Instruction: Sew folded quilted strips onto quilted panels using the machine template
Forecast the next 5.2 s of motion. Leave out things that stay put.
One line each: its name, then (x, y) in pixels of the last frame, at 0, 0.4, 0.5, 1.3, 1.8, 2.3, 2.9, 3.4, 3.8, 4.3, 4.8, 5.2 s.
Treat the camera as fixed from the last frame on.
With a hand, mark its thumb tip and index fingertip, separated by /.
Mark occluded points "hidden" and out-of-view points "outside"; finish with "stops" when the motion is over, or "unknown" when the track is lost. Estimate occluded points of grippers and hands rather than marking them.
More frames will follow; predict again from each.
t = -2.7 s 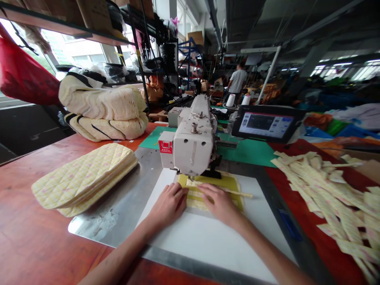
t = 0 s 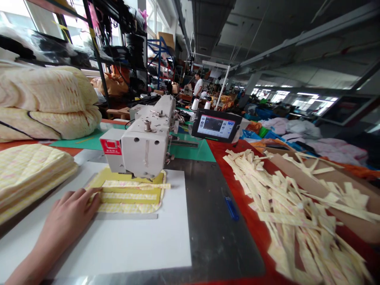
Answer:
yellow quilted panel: (128, 194) (129, 195) (130, 194) (118, 193) (118, 193) (118, 193) (118, 193) (125, 191) (127, 193) (126, 193) (125, 194) (123, 195)
yellow quilted strip: (135, 185) (135, 185) (137, 186) (121, 188) (121, 189) (122, 189) (125, 186) (126, 180) stops
left hand: (100, 197)/(101, 194) (100, 197)/(102, 194) (110, 198)/(110, 199) (130, 199)/(132, 196) (130, 204)/(133, 205) (134, 203)/(132, 201) (146, 196)/(144, 199) (148, 196)/(151, 196) (151, 191)/(151, 190) (145, 193)/(154, 189) (141, 194)/(154, 188) (139, 195)/(151, 188)

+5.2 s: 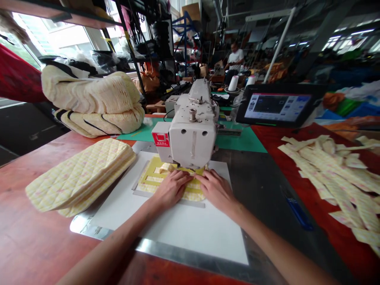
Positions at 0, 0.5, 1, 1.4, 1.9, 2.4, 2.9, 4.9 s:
yellow quilted panel: (172, 182) (172, 181) (177, 182) (177, 177) (173, 182) (178, 183) (198, 186) outside
yellow quilted strip: (173, 169) (174, 169) (177, 169) (177, 166) (173, 170) (179, 170) (197, 174) (333, 165)
left hand: (186, 184)/(195, 178) (184, 182)/(193, 178) (185, 183)/(194, 178) (186, 177)/(193, 175) (182, 182)/(190, 180) (187, 183)/(195, 181) (202, 190)/(211, 186) (134, 264)/(142, 254)
right hand: (203, 182)/(194, 176) (204, 184)/(196, 182) (208, 185)/(198, 181) (207, 179)/(199, 178) (203, 183)/(198, 187) (209, 181)/(204, 182) (220, 176)/(219, 176) outside

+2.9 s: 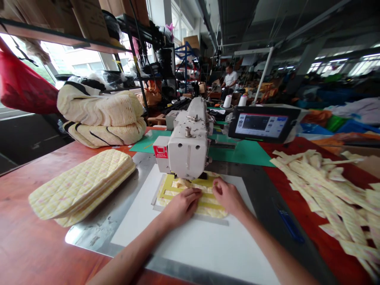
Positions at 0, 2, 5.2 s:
yellow quilted panel: (193, 196) (340, 155) hidden
yellow quilted strip: (193, 184) (305, 176) hidden
yellow quilted panel: (82, 180) (82, 180) (212, 238)
left hand: (197, 200)/(205, 197) (128, 274)/(136, 266) (172, 259)/(184, 242)
right hand: (215, 187)/(214, 187) (377, 176)/(376, 196) unknown

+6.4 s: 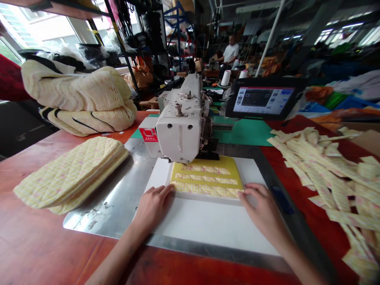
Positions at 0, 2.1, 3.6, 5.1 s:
yellow quilted strip: hidden hidden (333, 277) (202, 233)
left hand: (170, 192)/(174, 188) (175, 195)/(173, 193) (171, 193)/(171, 192) (199, 198)/(197, 198)

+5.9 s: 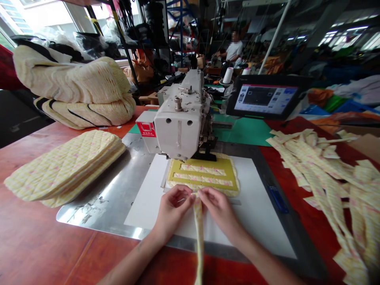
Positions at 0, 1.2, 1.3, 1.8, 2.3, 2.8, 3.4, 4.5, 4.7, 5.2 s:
yellow quilted panel: (203, 176) (203, 176) (203, 176) (203, 176) (203, 176) (204, 177) (203, 177) (205, 177) (204, 177) (160, 171)
yellow quilted strip: (199, 234) (197, 175) (196, 172) (206, 169) (207, 171) (211, 170) (210, 169) (213, 170) (212, 170) (203, 169)
left hand: (197, 196)/(193, 195) (178, 188)/(178, 186) (172, 187)/(177, 185) (158, 182)/(170, 188) (167, 179)/(174, 180) (179, 179)/(185, 169) (181, 180)/(184, 177) (180, 180)/(183, 179) (180, 180)/(184, 180) (201, 232)/(198, 187)
right hand: (198, 192)/(198, 198) (200, 179)/(194, 182) (194, 175)/(191, 179) (185, 170)/(181, 173) (188, 177)/(177, 167) (195, 174)/(182, 168) (199, 179)/(188, 168) (202, 179)/(190, 169) (205, 175)/(196, 168) (228, 175)/(217, 174)

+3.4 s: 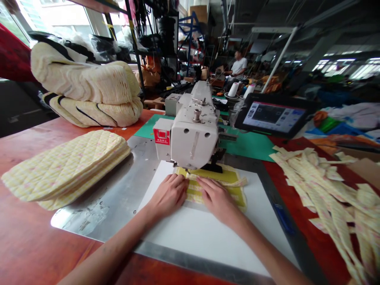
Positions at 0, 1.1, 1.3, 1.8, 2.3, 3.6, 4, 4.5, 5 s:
yellow quilted panel: (210, 188) (213, 189) (213, 189) (168, 179) stops
yellow quilted strip: (217, 181) (220, 182) (219, 181) (209, 180) (174, 175) (170, 174) (172, 172) (168, 167) (169, 167)
left hand: (186, 190)/(190, 187) (186, 190)/(189, 189) (186, 190)/(190, 190) (211, 250)/(209, 200) (192, 187)/(195, 183) (181, 189)/(178, 187) (185, 184)/(183, 186) (188, 185)/(190, 183) (193, 185)/(189, 183)
right hand: (205, 190)/(194, 178) (208, 191)/(197, 179) (211, 186)/(203, 179) (234, 188)/(222, 187) (192, 185)/(194, 184) (182, 185)/(181, 188) (191, 179)/(188, 183) (209, 167)/(205, 177) (210, 167)/(205, 178)

